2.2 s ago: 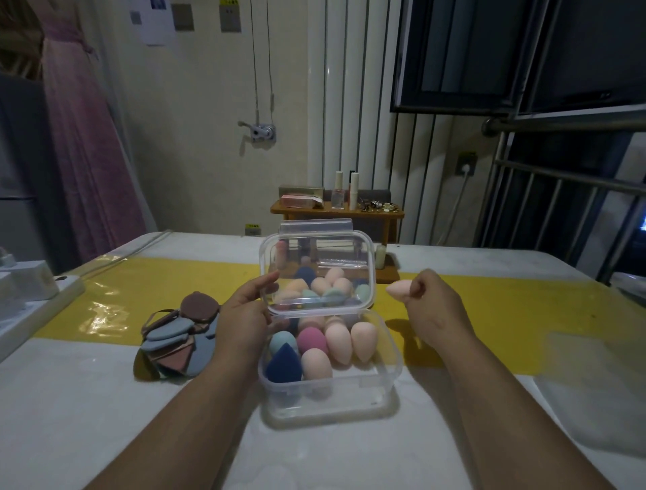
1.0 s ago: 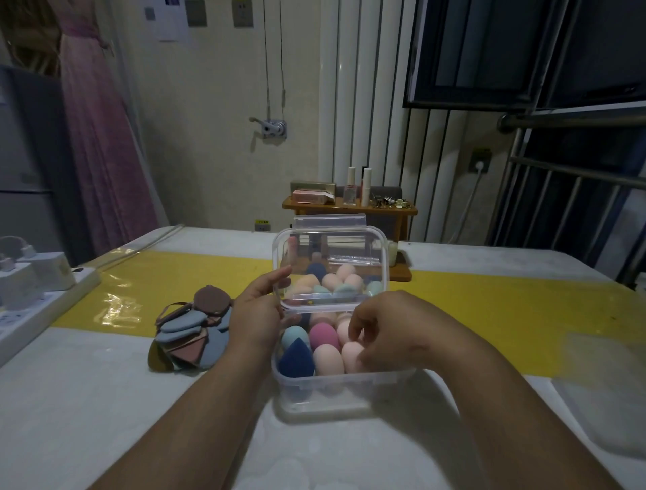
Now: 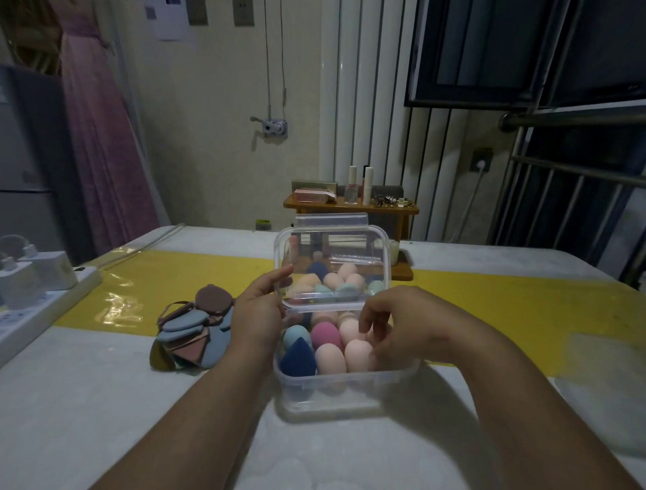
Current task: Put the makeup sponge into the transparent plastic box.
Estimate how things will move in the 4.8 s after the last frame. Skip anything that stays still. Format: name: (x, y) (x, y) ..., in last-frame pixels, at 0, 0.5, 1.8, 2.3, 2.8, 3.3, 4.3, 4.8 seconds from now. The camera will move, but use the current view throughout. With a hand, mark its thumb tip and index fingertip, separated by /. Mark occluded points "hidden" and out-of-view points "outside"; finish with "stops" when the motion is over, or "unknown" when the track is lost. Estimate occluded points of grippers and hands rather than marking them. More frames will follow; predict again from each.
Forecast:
lavender makeup sponge: hidden hidden (410, 289) (387, 333) (382, 348) (376, 352) (383, 347) (376, 342)
right hand: (369, 352)/(360, 332) (410, 293)/(398, 286) (407, 286)/(408, 275) (385, 330)/(369, 320) (381, 347)/(374, 334) (373, 351)/(377, 335) (387, 361)/(388, 328) (405, 301)/(396, 292)

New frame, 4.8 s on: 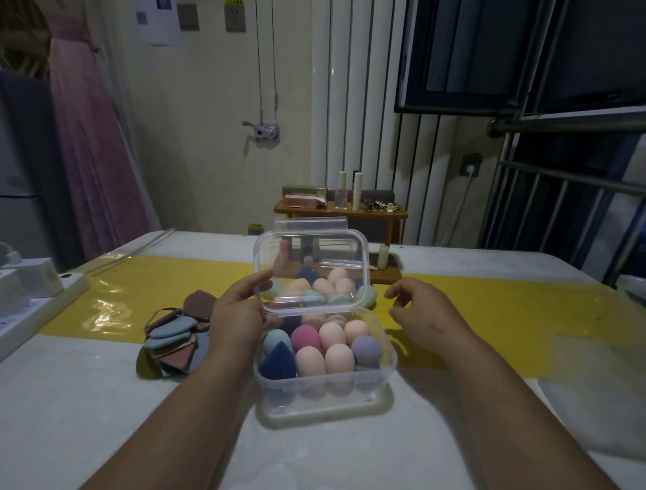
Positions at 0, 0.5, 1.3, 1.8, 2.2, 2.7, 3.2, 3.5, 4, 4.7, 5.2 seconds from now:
transparent plastic box with hinged lid: (322, 362) (315, 356) (323, 359) (322, 356) (321, 358) (321, 357) (320, 356) (321, 357) (320, 357) (308, 357) (305, 356)
mint green makeup sponge: (366, 296) (363, 295) (367, 281) (286, 359) (274, 367) (276, 379) (273, 393) (274, 393) (276, 387) (271, 385) (271, 385)
mint green makeup sponge: (340, 301) (340, 301) (340, 301) (340, 301) (340, 301) (340, 301) (340, 301) (340, 301) (340, 301) (340, 301) (364, 284)
left hand: (264, 315)/(274, 270) (248, 315)/(262, 271) (264, 315)/(270, 269) (263, 315)/(270, 270) (263, 317)/(273, 270) (267, 320)/(272, 272) (267, 319)/(271, 271) (266, 313)/(272, 271) (268, 316)/(273, 271) (242, 317)/(255, 274) (240, 315)/(252, 273)
right hand: (393, 305)/(384, 296) (362, 328)/(364, 282) (375, 280)/(373, 266) (292, 342)/(290, 335) (278, 346)/(276, 349) (274, 365)/(279, 367) (280, 358)/(296, 361) (284, 357)/(295, 367) (289, 352)/(289, 370) (379, 295)/(366, 287) (339, 326)/(337, 300)

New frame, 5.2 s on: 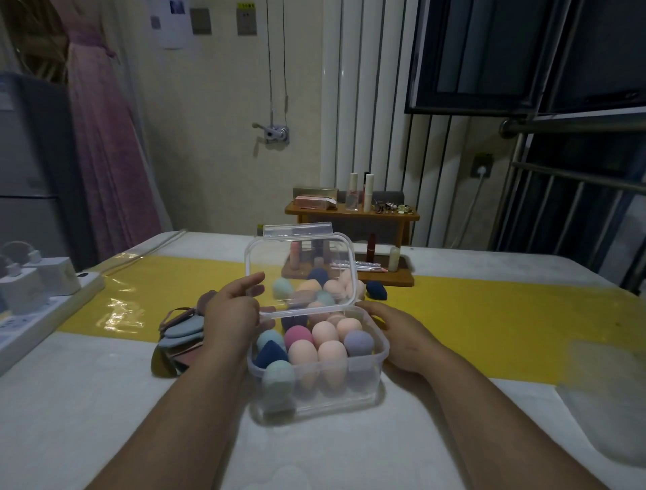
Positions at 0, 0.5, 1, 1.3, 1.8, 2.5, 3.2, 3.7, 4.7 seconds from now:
transparent plastic box with hinged lid: (317, 358) (330, 360) stops
mint green makeup sponge: (378, 290) (402, 270) (327, 344) (322, 367) (323, 378) (324, 388) (327, 378) stops
dark blue makeup sponge: (376, 290) (376, 290) (376, 290) (376, 290) (376, 290) (376, 290) (376, 290) (376, 290) (394, 295)
left hand: (252, 315)/(265, 274) (272, 313)/(279, 270) (274, 317)/(281, 270) (278, 312)/(282, 270) (277, 313)/(281, 268) (274, 315)/(281, 270) (269, 313)/(278, 270) (267, 314)/(268, 269) (269, 314)/(266, 267)
right hand: (352, 328)/(348, 302) (411, 269)/(400, 250) (330, 330)/(322, 320) (316, 359)/(309, 355) (319, 365)/(323, 351) (309, 360)/(325, 364) (386, 275)/(376, 288) (394, 311)/(387, 288) (406, 310)/(392, 295)

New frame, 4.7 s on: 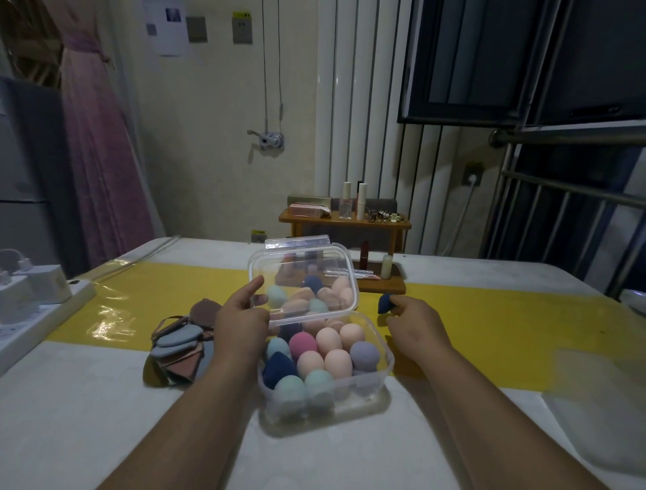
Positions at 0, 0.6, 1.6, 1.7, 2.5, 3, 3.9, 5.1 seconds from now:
transparent plastic box with hinged lid: (323, 366) (323, 365) (323, 366) (323, 366) (323, 366) (323, 366) (310, 359) (318, 362)
dark blue makeup sponge: (386, 304) (373, 299) (345, 382) (346, 383) (348, 392) (351, 388) (344, 383) (344, 383)
pale pink makeup sponge: (347, 297) (347, 297) (347, 297) (347, 297) (347, 297) (347, 297) (348, 299) (367, 348)
left hand: (262, 322)/(260, 275) (263, 323)/(261, 276) (263, 322)/(262, 276) (263, 322)/(262, 276) (262, 322)/(262, 276) (264, 321)/(262, 275) (241, 318)/(237, 277) (251, 321)/(248, 275)
right hand: (398, 318)/(384, 303) (370, 299)/(378, 277) (337, 366)/(351, 369) (342, 361)/(352, 374) (341, 369)/(343, 353) (344, 347)/(342, 358) (339, 321)/(346, 288) (362, 348)/(364, 343)

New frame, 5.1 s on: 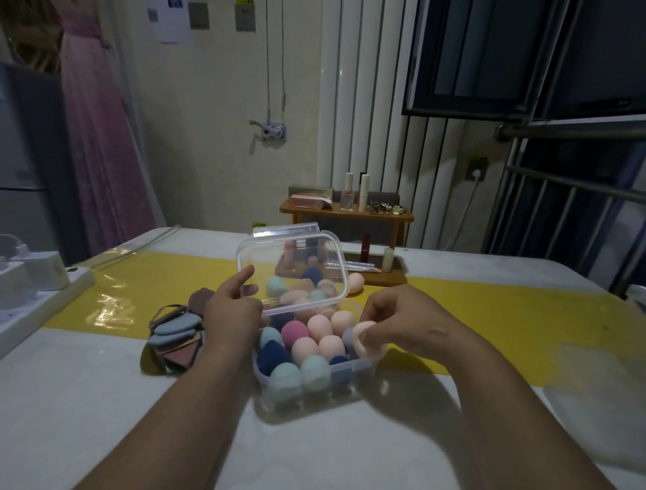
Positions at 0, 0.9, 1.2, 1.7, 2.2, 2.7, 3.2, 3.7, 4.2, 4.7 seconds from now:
transparent plastic box with hinged lid: (317, 354) (317, 353) (318, 354) (319, 354) (320, 354) (320, 354) (332, 355) (337, 356) (343, 352) (344, 354)
pale pink makeup sponge: (366, 339) (362, 359) (364, 365) (365, 364) (366, 364) (367, 370) (386, 381) stops
left hand: (249, 311)/(247, 265) (252, 311)/(248, 264) (253, 311)/(250, 264) (253, 312)/(250, 265) (253, 312)/(251, 263) (257, 311)/(255, 263) (294, 303)/(255, 245) (265, 262)/(296, 286) (296, 319)/(299, 304) (330, 347)/(327, 321)
right hand: (361, 339)/(364, 334) (355, 340)/(353, 344) (351, 346)/(358, 342) (363, 356)/(360, 336) (362, 347)/(366, 347) (358, 360)/(369, 356) (388, 285)/(372, 286) (398, 268)/(380, 283) (382, 329)/(375, 316) (366, 377)/(352, 318)

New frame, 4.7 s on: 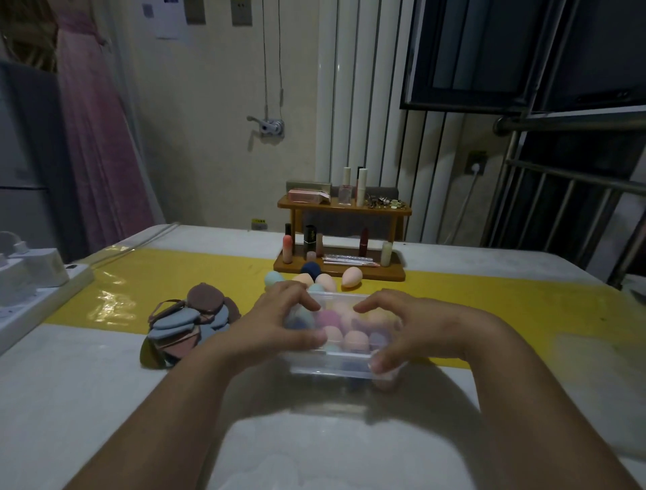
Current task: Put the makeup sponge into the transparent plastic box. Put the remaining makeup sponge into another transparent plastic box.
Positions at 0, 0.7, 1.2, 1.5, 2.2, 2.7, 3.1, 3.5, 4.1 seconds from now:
transparent plastic box with hinged lid: (341, 346) (341, 343) (342, 344) (376, 332) (392, 338) (428, 303) (501, 290) (509, 285) (492, 310)
transparent plastic box with hinged lid: hidden hidden hidden hidden outside outside outside outside (644, 294)
left hand: (328, 339)/(325, 313) (320, 317)/(320, 309) (284, 311)/(286, 313) (311, 301)/(308, 310) (346, 307)/(343, 324) (377, 277)/(370, 276) (429, 264)/(416, 266) (457, 263)/(437, 267) (444, 288)/(419, 301)
right hand: (363, 368)/(350, 310) (356, 365)/(351, 309) (386, 328)/(384, 301) (424, 294)/(408, 285) (444, 313)/(424, 297) (495, 279)/(481, 268) (601, 288)/(575, 256) outside (634, 334)/(595, 303)

